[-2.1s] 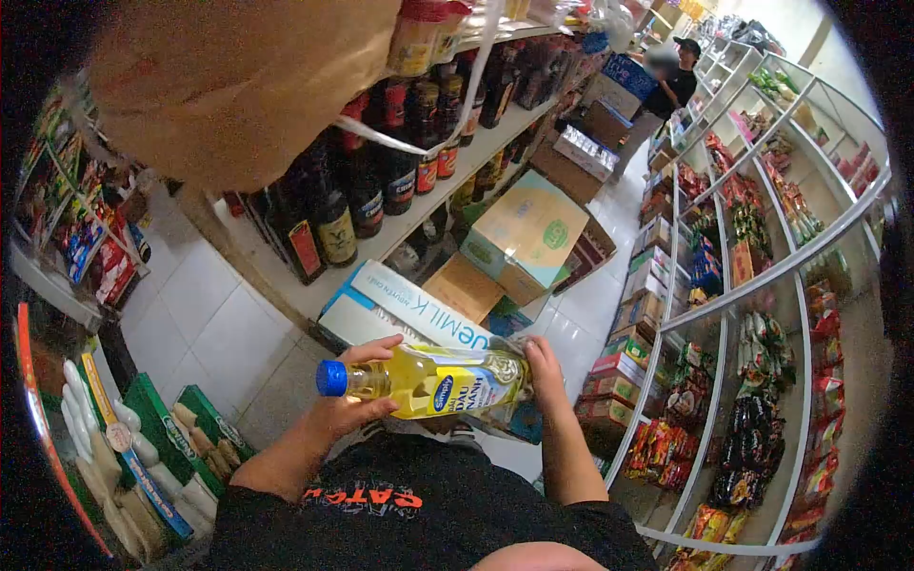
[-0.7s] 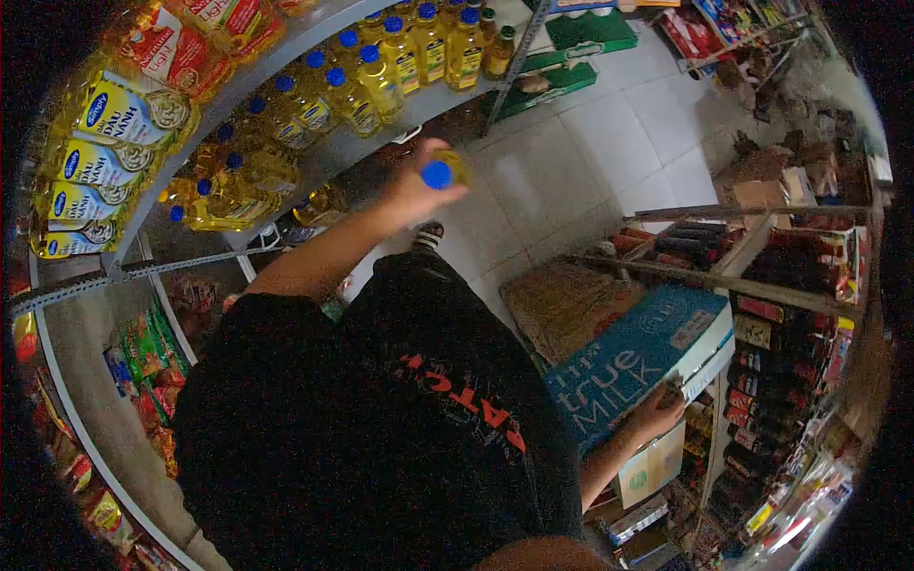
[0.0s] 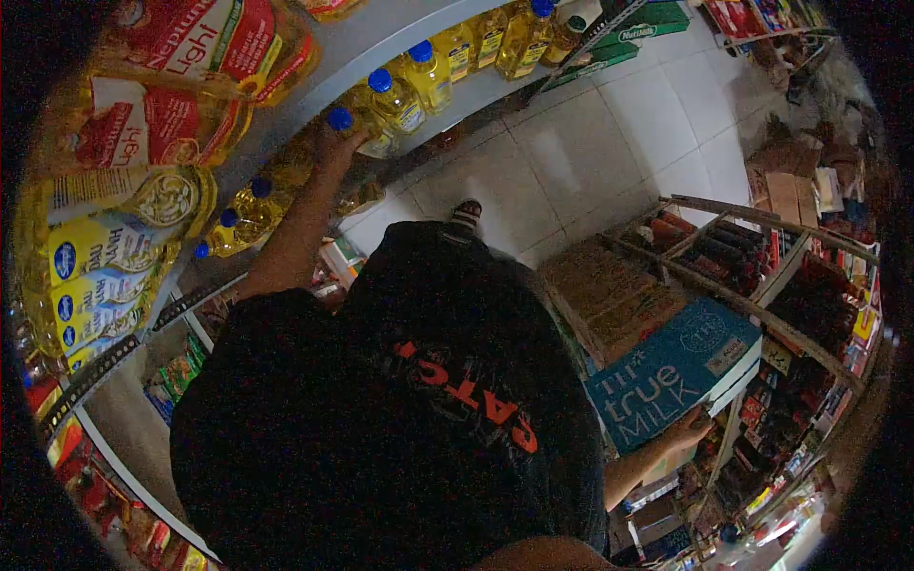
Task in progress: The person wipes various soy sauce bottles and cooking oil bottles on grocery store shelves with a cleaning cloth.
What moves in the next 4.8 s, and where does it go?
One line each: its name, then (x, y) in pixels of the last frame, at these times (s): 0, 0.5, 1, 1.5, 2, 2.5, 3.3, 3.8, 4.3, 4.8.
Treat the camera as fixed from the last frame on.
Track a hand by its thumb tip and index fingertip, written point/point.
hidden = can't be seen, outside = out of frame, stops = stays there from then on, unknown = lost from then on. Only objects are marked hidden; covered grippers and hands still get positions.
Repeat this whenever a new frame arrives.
blue-capped yellow cooking oil bottle: (400, 106) (400, 106) (402, 107) (445, 140) (676, 330) (741, 484) (739, 479) (732, 479) (734, 482) (715, 497)
gray cleaning cloth: (699, 418) (699, 419) (699, 420) (699, 416) (678, 448) (684, 453) (686, 482) hidden hidden hidden
left hand: (367, 134)/(345, 113) (395, 157)/(383, 138) (399, 93)/(386, 61) (457, 145)/(451, 112) (679, 359)/(707, 345) (771, 498)/(783, 494) (745, 512)/(759, 509) (742, 509)/(754, 513) (743, 507)/(753, 515) (727, 517)/(733, 526)
right hand: (700, 408)/(707, 411) (700, 408)/(711, 415) (701, 407)/(709, 412) (694, 410)/(701, 412) (683, 445)/(691, 454) (677, 453)/(686, 459) (684, 500)/(689, 485) (704, 453)/(705, 443) (737, 471)/(740, 460) (727, 465)/(732, 450)

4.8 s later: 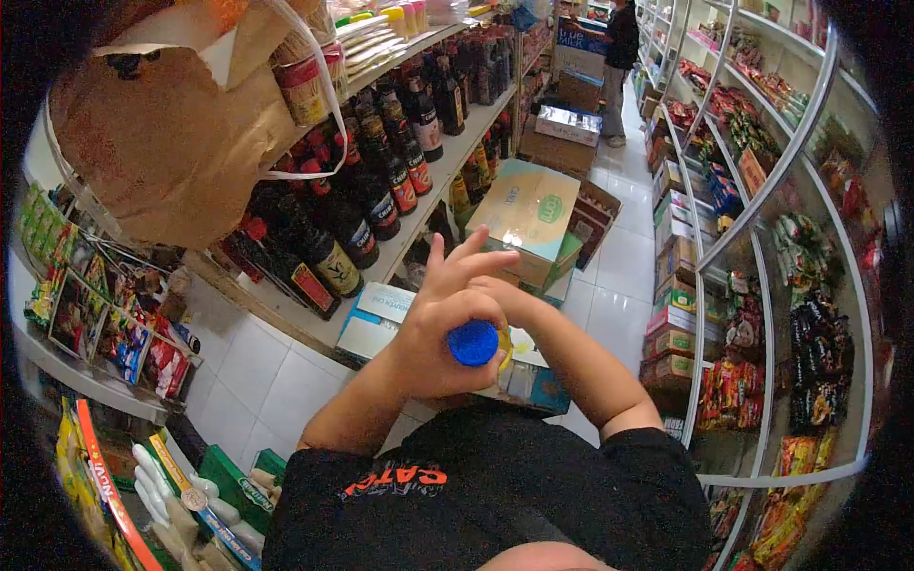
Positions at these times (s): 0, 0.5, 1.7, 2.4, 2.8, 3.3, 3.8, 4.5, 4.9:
blue-capped yellow cooking oil bottle: (497, 347) (488, 316) (511, 288) (506, 270) (480, 251) (461, 280) (496, 251) (419, 281) (465, 275)
gray cleaning cloth: hidden hidden (433, 344) (442, 307) (457, 210) hidden hidden (438, 264) (435, 296)
left hand: (495, 348)/(496, 323) (514, 304)/(492, 235) (439, 344)/(437, 331) (451, 299)/(452, 293) (453, 226)/(455, 201) (407, 205)/(426, 184) (445, 285)/(450, 284) (421, 266)/(450, 271) (412, 266)/(458, 262)
right hand: (459, 295)/(443, 297) (476, 250)/(453, 243) (465, 227)/(467, 230) (515, 238)/(483, 216) (484, 151)/(485, 153) (424, 216)/(427, 201) (501, 165)/(502, 155) (401, 379)/(392, 367) (575, 272)/(578, 228)

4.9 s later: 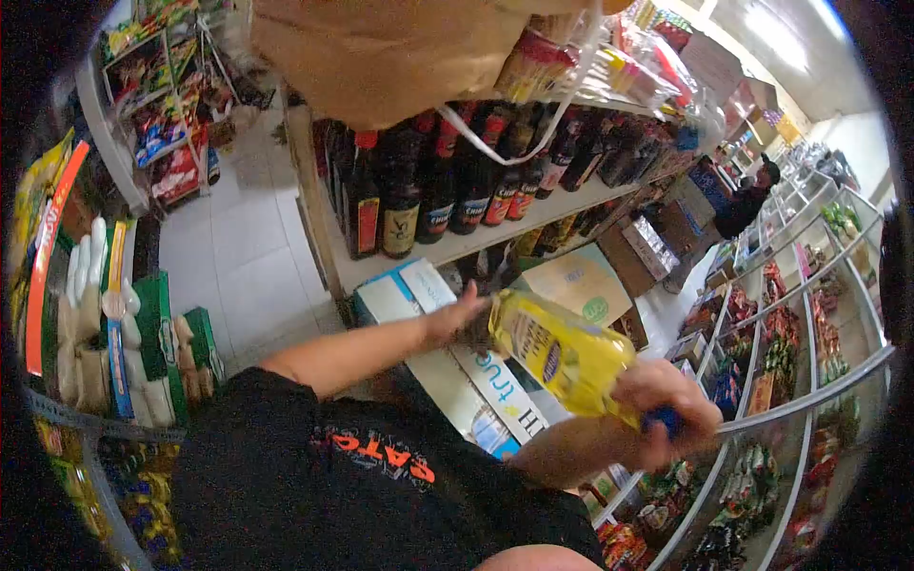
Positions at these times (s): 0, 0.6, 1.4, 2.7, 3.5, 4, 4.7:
blue-capped yellow cooking oil bottle: (568, 357) (563, 336) (553, 388) (488, 332) (558, 404) stops
gray cleaning cloth: (477, 323) (465, 311) hidden (483, 310) (560, 334) stops
left hand: (481, 285)/(514, 308) (480, 283)/(507, 317) (493, 262)/(529, 263) (478, 315)/(477, 289) (328, 536)/(310, 535) outside outside
right hand: (658, 420)/(683, 389) (612, 330)/(627, 317) (549, 331)/(561, 306) (486, 317)/(498, 309) (547, 365)/(570, 317) stops

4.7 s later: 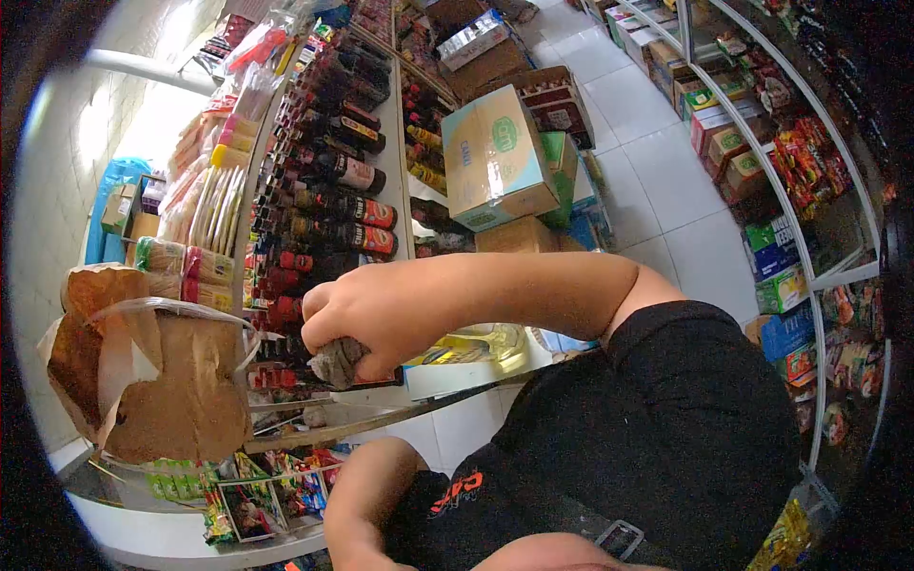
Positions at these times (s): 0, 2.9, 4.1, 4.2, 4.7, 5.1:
blue-capped yellow cooking oil bottle: (450, 347) hidden (426, 346) (427, 344) (412, 334) (419, 338)
gray cleaning cloth: (337, 363) hidden (316, 311) (314, 307) (327, 314) (356, 305)

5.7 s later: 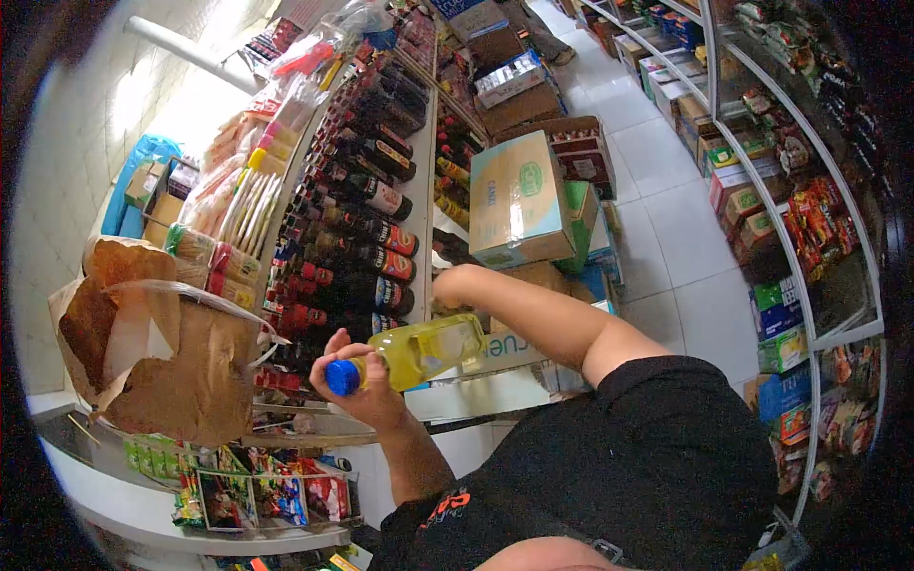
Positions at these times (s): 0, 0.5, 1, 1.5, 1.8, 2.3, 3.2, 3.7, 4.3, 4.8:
blue-capped yellow cooking oil bottle: (418, 353) (412, 352) (412, 345) (411, 350) (415, 353) (422, 347) (465, 290) (466, 264) (452, 278) (454, 276)
gray cleaning cloth: (443, 307) (432, 312) (385, 317) (452, 307) (354, 337) (365, 343) hidden hidden hidden (419, 273)
left hand: (368, 355)/(323, 354) (362, 356)/(322, 354) (365, 351)/(323, 348) (371, 363)/(326, 360) (370, 365)/(325, 361) (387, 357)/(327, 316) (377, 291)/(350, 274) (422, 322)/(420, 304) (413, 319)/(415, 298) (370, 310)/(377, 286)
right hand: (443, 310)/(431, 310) (431, 315)/(423, 310) (401, 317)/(391, 318) (452, 309)/(450, 302) (366, 333)/(344, 325) (334, 319)/(305, 312) (356, 321)/(354, 302) (359, 271)/(361, 260) (352, 316)/(353, 296) (350, 315)/(354, 300)

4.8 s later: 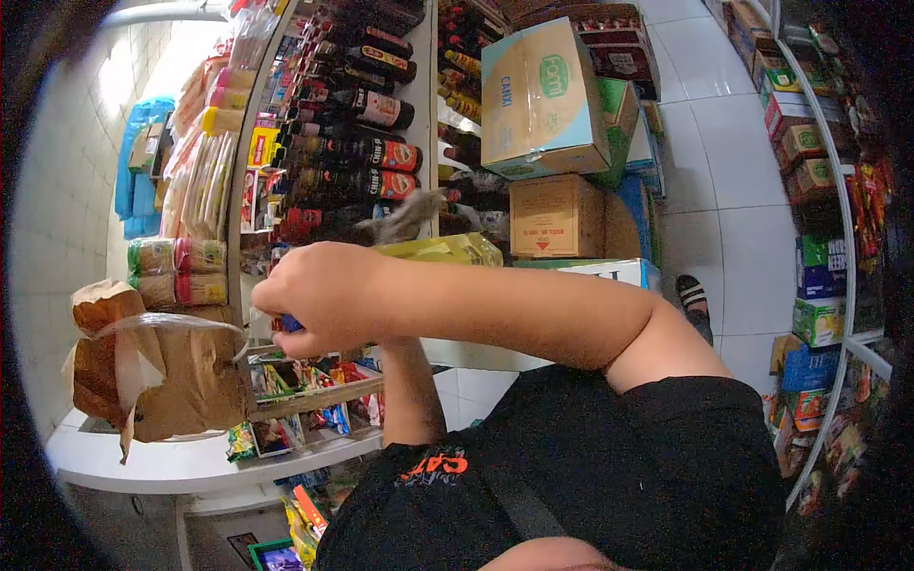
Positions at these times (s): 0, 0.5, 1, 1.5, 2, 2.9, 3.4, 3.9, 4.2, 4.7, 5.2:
blue-capped yellow cooking oil bottle: (421, 254) (421, 262) (396, 310) (400, 299) (420, 284) (340, 395) outside outside outside outside (591, 563)
gray cleaning cloth: (400, 221) (355, 232) (316, 269) (275, 310) (318, 305) (368, 299) (452, 347) (443, 324) (445, 306) (443, 300) (444, 293)
left hand: (341, 280)/(353, 243) (287, 334)/(293, 278) (287, 364)/(285, 299) (292, 345)/(277, 320) (351, 311)/(336, 312) (238, 502)/(239, 499) outside outside outside outside outside
right hand: (288, 336)/(294, 311) (288, 354)/(283, 317) (336, 348)/(314, 308) (320, 348)/(300, 321) (415, 260)/(419, 249) (379, 294)/(385, 292) (420, 353)/(423, 351) (416, 327)/(415, 316) (416, 311)/(420, 300) (415, 301)/(421, 297) (417, 300)/(418, 286)

